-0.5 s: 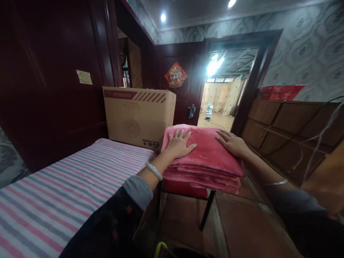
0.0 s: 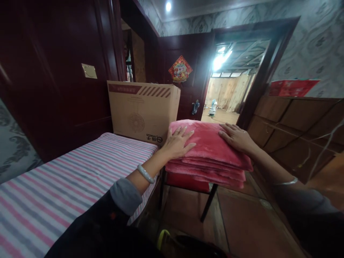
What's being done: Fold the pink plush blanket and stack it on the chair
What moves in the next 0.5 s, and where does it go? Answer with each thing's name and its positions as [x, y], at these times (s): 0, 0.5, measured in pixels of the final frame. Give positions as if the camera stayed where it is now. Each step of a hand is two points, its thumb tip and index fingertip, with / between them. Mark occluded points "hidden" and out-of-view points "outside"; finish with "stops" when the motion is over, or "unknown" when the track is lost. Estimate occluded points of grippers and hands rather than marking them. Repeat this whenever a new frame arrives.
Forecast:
left hand: [195, 144]/[193, 132] [189, 146]/[191, 139]

